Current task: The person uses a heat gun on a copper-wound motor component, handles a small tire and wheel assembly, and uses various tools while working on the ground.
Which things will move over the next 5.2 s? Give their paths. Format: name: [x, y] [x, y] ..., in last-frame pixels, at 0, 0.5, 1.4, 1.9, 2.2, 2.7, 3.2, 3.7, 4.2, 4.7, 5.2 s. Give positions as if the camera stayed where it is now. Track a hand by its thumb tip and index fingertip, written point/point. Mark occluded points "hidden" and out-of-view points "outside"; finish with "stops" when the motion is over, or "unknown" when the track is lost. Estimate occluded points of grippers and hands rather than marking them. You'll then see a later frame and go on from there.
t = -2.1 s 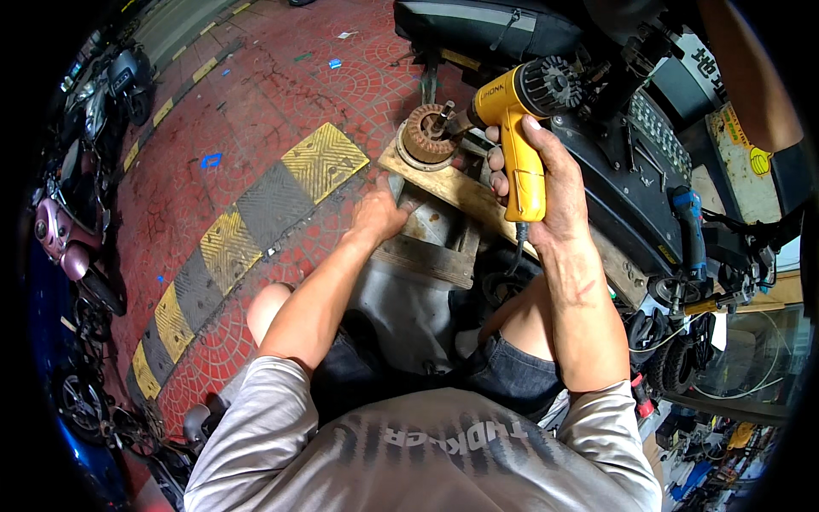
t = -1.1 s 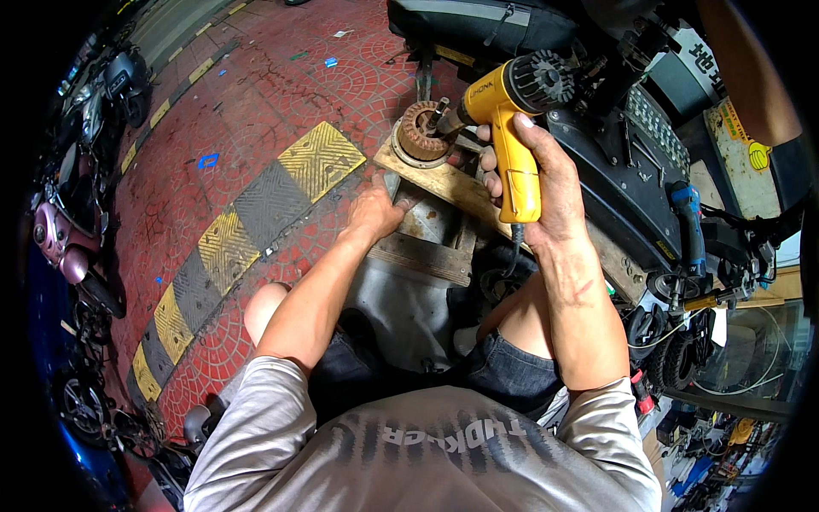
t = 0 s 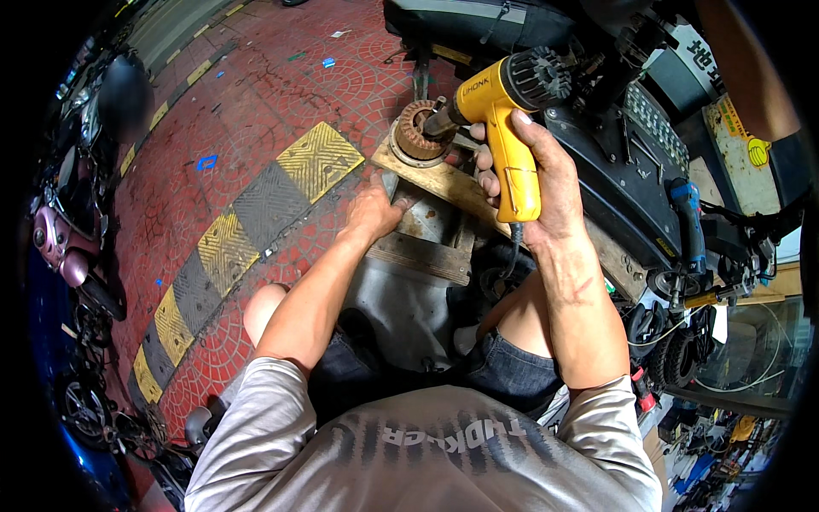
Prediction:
yellow heat gun: [503, 113] [504, 113] [509, 111] [508, 112] [502, 113] [503, 112] [510, 114] [518, 114] [517, 114] [516, 120] [534, 113]
left hand: [403, 203]/[370, 175] [403, 202]/[372, 179] [404, 201]/[372, 179] [403, 202]/[372, 180] [403, 202]/[372, 180] [402, 202]/[371, 177] [402, 202]/[372, 177] [402, 201]/[372, 181] [401, 194]/[373, 168] [441, 155]/[391, 96] [440, 154]/[396, 100]
right hand: [521, 114]/[484, 128] [525, 112]/[484, 131] [524, 112]/[489, 122] [524, 112]/[489, 123] [523, 112]/[480, 125] [522, 111]/[484, 129] [531, 114]/[489, 134] [536, 112]/[500, 124] [536, 112]/[499, 122] [537, 119]/[495, 137] [551, 114]/[510, 121]

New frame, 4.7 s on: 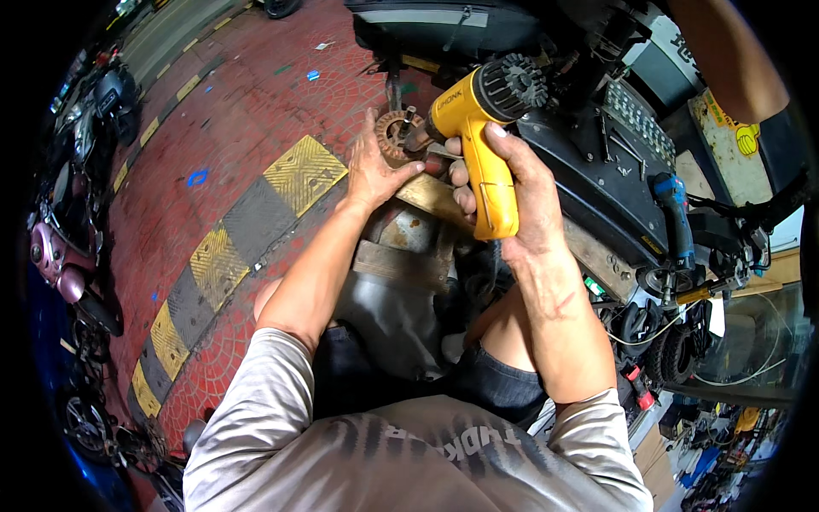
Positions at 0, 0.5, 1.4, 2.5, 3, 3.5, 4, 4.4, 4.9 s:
yellow heat gun: [477, 127] [496, 119] [489, 113] [498, 112] [488, 111] [486, 112] [483, 122] stops
left hand: [417, 166]/[366, 109] [417, 164]/[371, 113] [419, 164]/[371, 122] [385, 183]/[357, 152] [391, 192]/[363, 161] unknown
right hand: [498, 125]/[458, 146] [513, 118]/[473, 129] [504, 115]/[470, 122] [520, 106]/[474, 120] [510, 106]/[466, 121] [506, 110]/[464, 125] [505, 125]/[463, 141] [506, 126]/[465, 142] unknown

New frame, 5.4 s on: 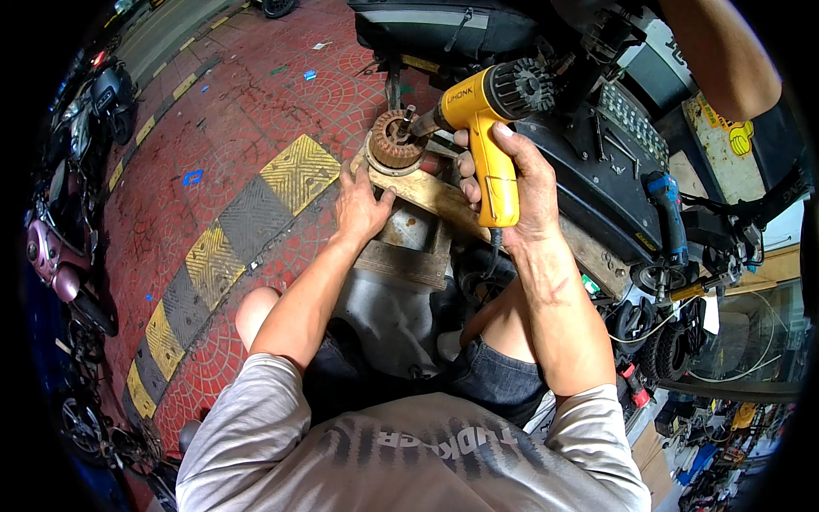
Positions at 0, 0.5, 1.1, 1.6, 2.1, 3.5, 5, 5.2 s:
yellow heat gun: [482, 120] [479, 121] [475, 122] [470, 123] [472, 122] hidden [458, 122] [465, 121]
right hand: [504, 123]/[460, 134] [501, 125]/[461, 138] [492, 126]/[455, 140] stops

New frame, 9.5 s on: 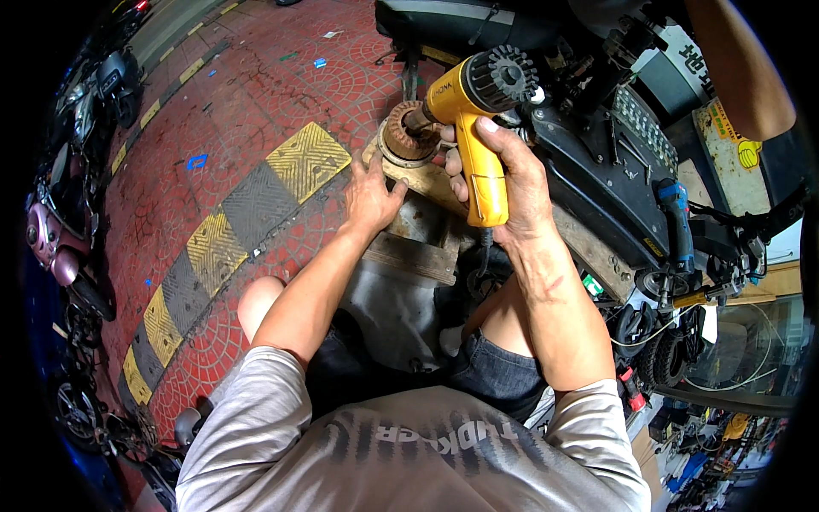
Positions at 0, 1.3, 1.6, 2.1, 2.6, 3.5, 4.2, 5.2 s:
yellow heat gun: [470, 114] [466, 123] [460, 125] [457, 136] [424, 144] [373, 108] [396, 95] [402, 99]
right hand: [487, 117]/[449, 132] [495, 120]/[460, 130] [479, 124]/[446, 132] [472, 144]/[442, 152] [418, 156]/[411, 162] [357, 127]/[368, 137] [382, 104]/[376, 119] [387, 102]/[379, 122]

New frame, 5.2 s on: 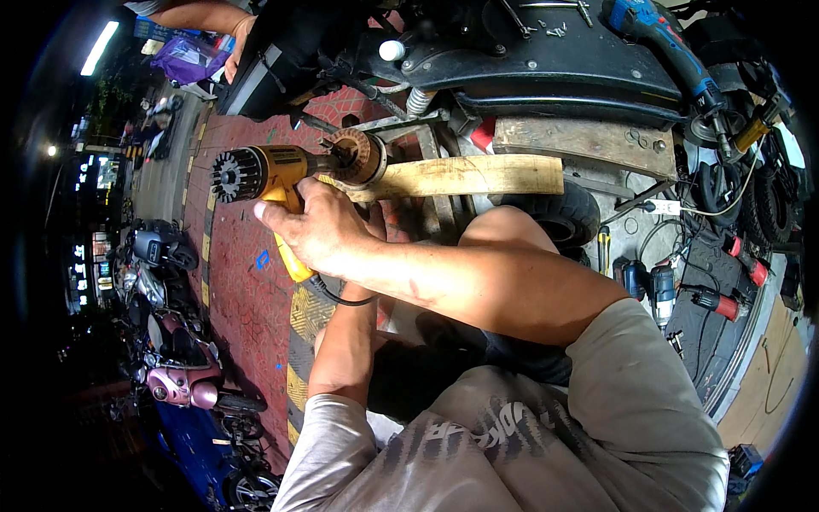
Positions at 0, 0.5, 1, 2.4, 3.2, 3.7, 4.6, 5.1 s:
yellow heat gun: [278, 184] [282, 181] [284, 174] [349, 98] [347, 98] [345, 98] [338, 105] [338, 107]
right hand: [259, 208]/[286, 206] [263, 205]/[289, 205] [266, 200]/[293, 197] [351, 83]/[343, 113] unknown

